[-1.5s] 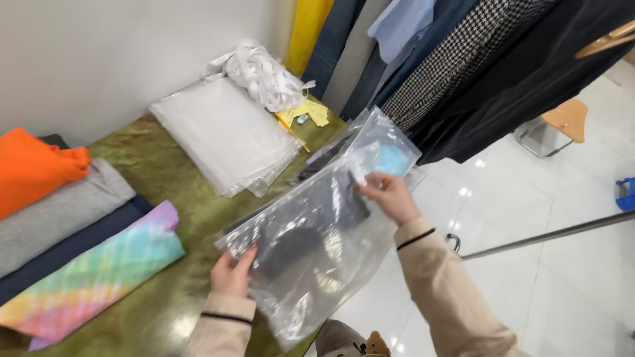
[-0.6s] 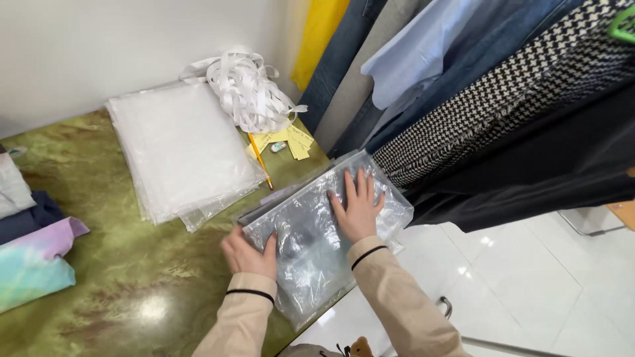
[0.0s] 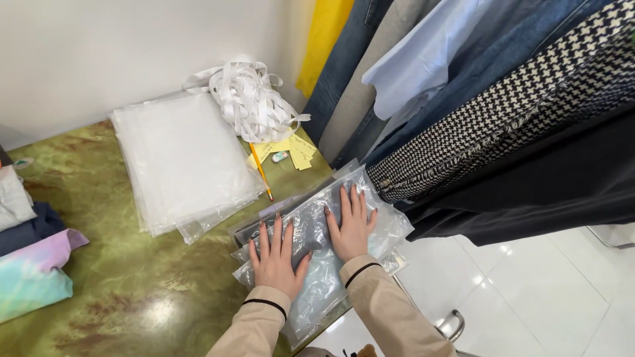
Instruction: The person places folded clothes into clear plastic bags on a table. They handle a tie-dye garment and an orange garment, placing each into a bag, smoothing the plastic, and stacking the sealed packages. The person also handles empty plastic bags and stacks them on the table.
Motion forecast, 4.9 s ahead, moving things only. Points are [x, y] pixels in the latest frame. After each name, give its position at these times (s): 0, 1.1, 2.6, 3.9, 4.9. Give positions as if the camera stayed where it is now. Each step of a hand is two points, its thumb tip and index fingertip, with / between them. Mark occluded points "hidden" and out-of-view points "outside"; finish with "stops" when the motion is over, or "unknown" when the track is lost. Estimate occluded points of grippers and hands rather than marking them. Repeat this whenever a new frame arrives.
clear plastic bag with dark garment: [322, 248] [327, 245] [350, 237] stops
clear plastic bag: hidden hidden [154, 161] [88, 189] [137, 291]
left hand: [308, 254]/[290, 224] [244, 268]/[210, 244] [100, 347]/[64, 330] [95, 351]/[67, 332] [131, 350]/[131, 356]
right hand: [330, 211]/[341, 188] [338, 213]/[346, 189] [154, 231]/[166, 213] [53, 262]/[67, 268] [80, 344]/[109, 330]

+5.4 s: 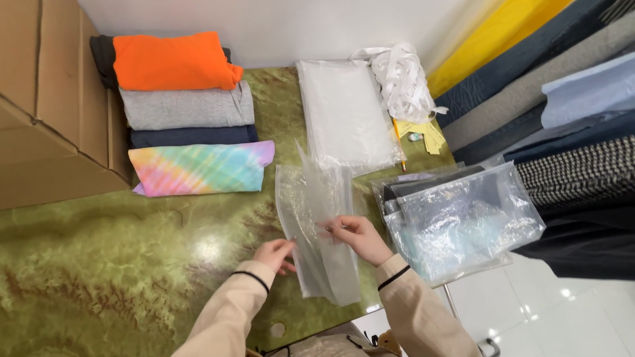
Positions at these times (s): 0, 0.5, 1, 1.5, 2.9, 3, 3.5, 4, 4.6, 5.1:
clear plastic bag: [319, 230] [335, 250] [319, 238] [321, 258] [309, 245] [309, 244] [308, 244] [312, 248] [309, 259] [311, 257]
left hand: [295, 242]/[298, 248] [273, 270]/[279, 271] [245, 274]/[245, 274] [262, 293]/[263, 290] [270, 297]/[271, 288] [270, 297]/[271, 288] [271, 302]/[273, 294] [259, 300]/[258, 302] [235, 310]/[207, 286] [240, 305]/[232, 275]
right hand: [329, 228]/[325, 235] [402, 233]/[397, 243] [420, 185]/[427, 172] [315, 348]/[310, 321] [275, 317]/[273, 307] [275, 317]/[272, 307] [269, 316]/[271, 309] [268, 307]/[279, 309] [271, 290]/[280, 297] [289, 281]/[290, 301]

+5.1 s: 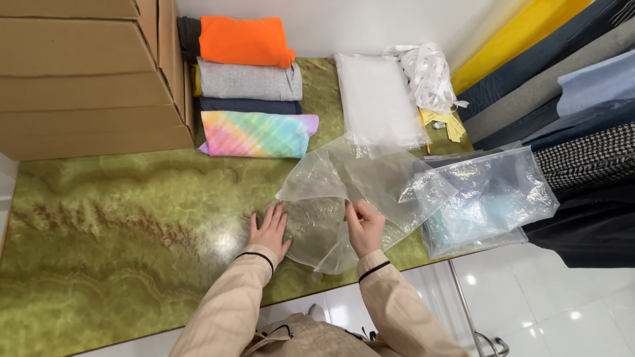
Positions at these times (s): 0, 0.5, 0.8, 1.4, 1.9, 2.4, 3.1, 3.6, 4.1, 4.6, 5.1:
clear plastic bag: [357, 198] [351, 192] [346, 189] [349, 185] [349, 197] [344, 199] [345, 197] [348, 200] [344, 196] [341, 192] [346, 177]
folded tie-dye garment: [258, 134] [258, 134] [261, 132] [246, 163] [229, 211] [217, 232] [273, 258] [293, 232] [311, 203] [332, 199] [360, 180]
left hand: [291, 240]/[285, 215] [262, 168]/[259, 155] [255, 148]/[251, 112] [256, 185]/[232, 167] [258, 207]/[213, 183] [228, 230]/[206, 215] [281, 258]/[276, 229] [307, 218]/[287, 208] [309, 216]/[294, 205] [327, 217]/[313, 214] [360, 201]/[359, 201]
right hand: [347, 203]/[347, 220] [327, 199]/[330, 214] [323, 197]/[336, 216] [328, 196]/[341, 214] [323, 211]/[328, 222] [318, 214]/[323, 225] [318, 217]/[323, 226] [311, 226]/[318, 237] [302, 234]/[313, 240] [291, 235]/[301, 244] [300, 223]/[314, 233]

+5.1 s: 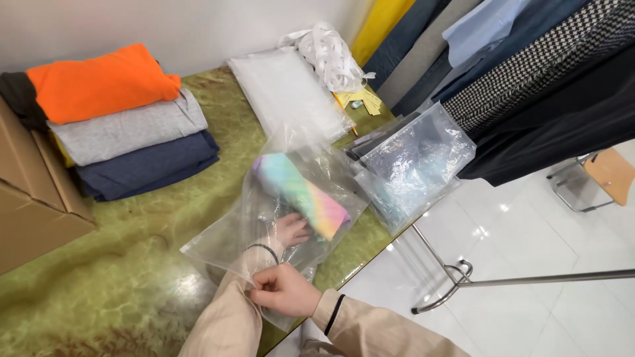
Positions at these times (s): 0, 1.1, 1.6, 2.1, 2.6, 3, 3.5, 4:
clear plastic bag: [283, 220] [266, 260] [270, 259] [278, 245] [282, 253] [289, 252] [292, 251] [286, 242]
folded tie-dye garment: [301, 194] [285, 223] [279, 224] [271, 208] [274, 214] [274, 214] [278, 209] [270, 184]
left hand: [308, 220]/[308, 216] [166, 298]/[166, 313] [182, 337]/[182, 354] [244, 341]/[213, 323] [259, 321]/[249, 297] [274, 313]/[266, 290] [277, 330]/[274, 303] [279, 344]/[278, 314]
right hand: [251, 294]/[271, 299] [331, 250]/[339, 244] [323, 229]/[328, 230] [321, 191]/[327, 174] [299, 354]/[286, 343] [268, 293]/[292, 250] [256, 235]/[298, 210] [247, 203]/[289, 181]

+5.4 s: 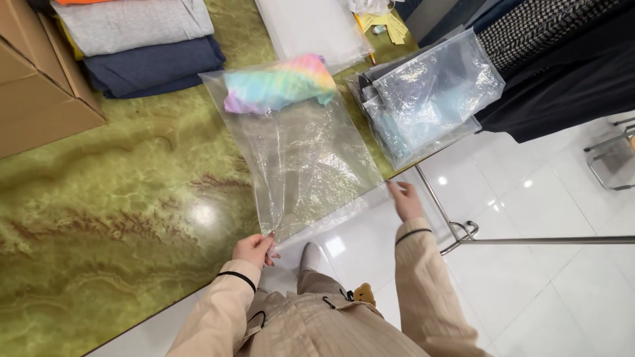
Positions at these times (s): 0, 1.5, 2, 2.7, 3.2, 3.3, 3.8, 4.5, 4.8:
clear plastic bag: [298, 154] [294, 171] [291, 173] [299, 168] [281, 123] [281, 125] [282, 126] [275, 158] [272, 155]
folded tie-dye garment: [279, 86] [278, 102] [277, 103] [277, 103] [280, 102] [280, 103] [281, 105] [280, 137] [278, 133]
left hand: [274, 237]/[274, 250] [252, 198]/[243, 205] [225, 222]/[217, 191] [236, 202]/[247, 196] [222, 134]/[222, 143] [227, 140]/[226, 146] [226, 169]/[228, 174] [213, 208]/[215, 215] [248, 168]/[223, 148]
right hand: [387, 182]/[398, 184] [364, 189]/[367, 197] [364, 189]/[366, 199] [382, 170]/[387, 181] [360, 94]/[350, 89] [355, 113]/[358, 99] [349, 130]/[351, 131] [346, 146]/[351, 148] [314, 132]/[331, 111]

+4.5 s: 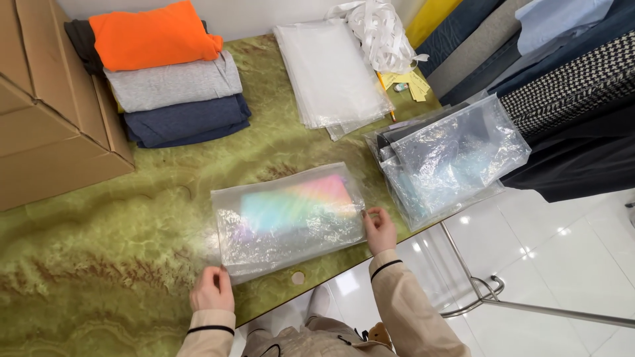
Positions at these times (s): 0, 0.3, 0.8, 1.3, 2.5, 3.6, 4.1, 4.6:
clear plastic bag: [290, 220] [286, 221] [288, 215] [285, 202] [292, 207] [287, 209] [288, 209] [331, 149]
folded tie-dye garment: [296, 205] [293, 208] [289, 201] [285, 187] [299, 194] [293, 194] [296, 197] [349, 132]
left hand: [223, 269]/[224, 276] [261, 235]/[239, 212] [285, 218]/[270, 195] [283, 210]/[270, 187] [286, 212]/[272, 189] [233, 209]/[205, 206] [234, 211]/[224, 217] [258, 176]/[251, 176]
right hand: [362, 212]/[367, 214] [330, 200]/[349, 178] [303, 203]/[314, 177] [305, 192]/[314, 170] [308, 196]/[317, 171] [329, 177]/[354, 162] [335, 170]/[338, 171] [404, 105]/[401, 100]

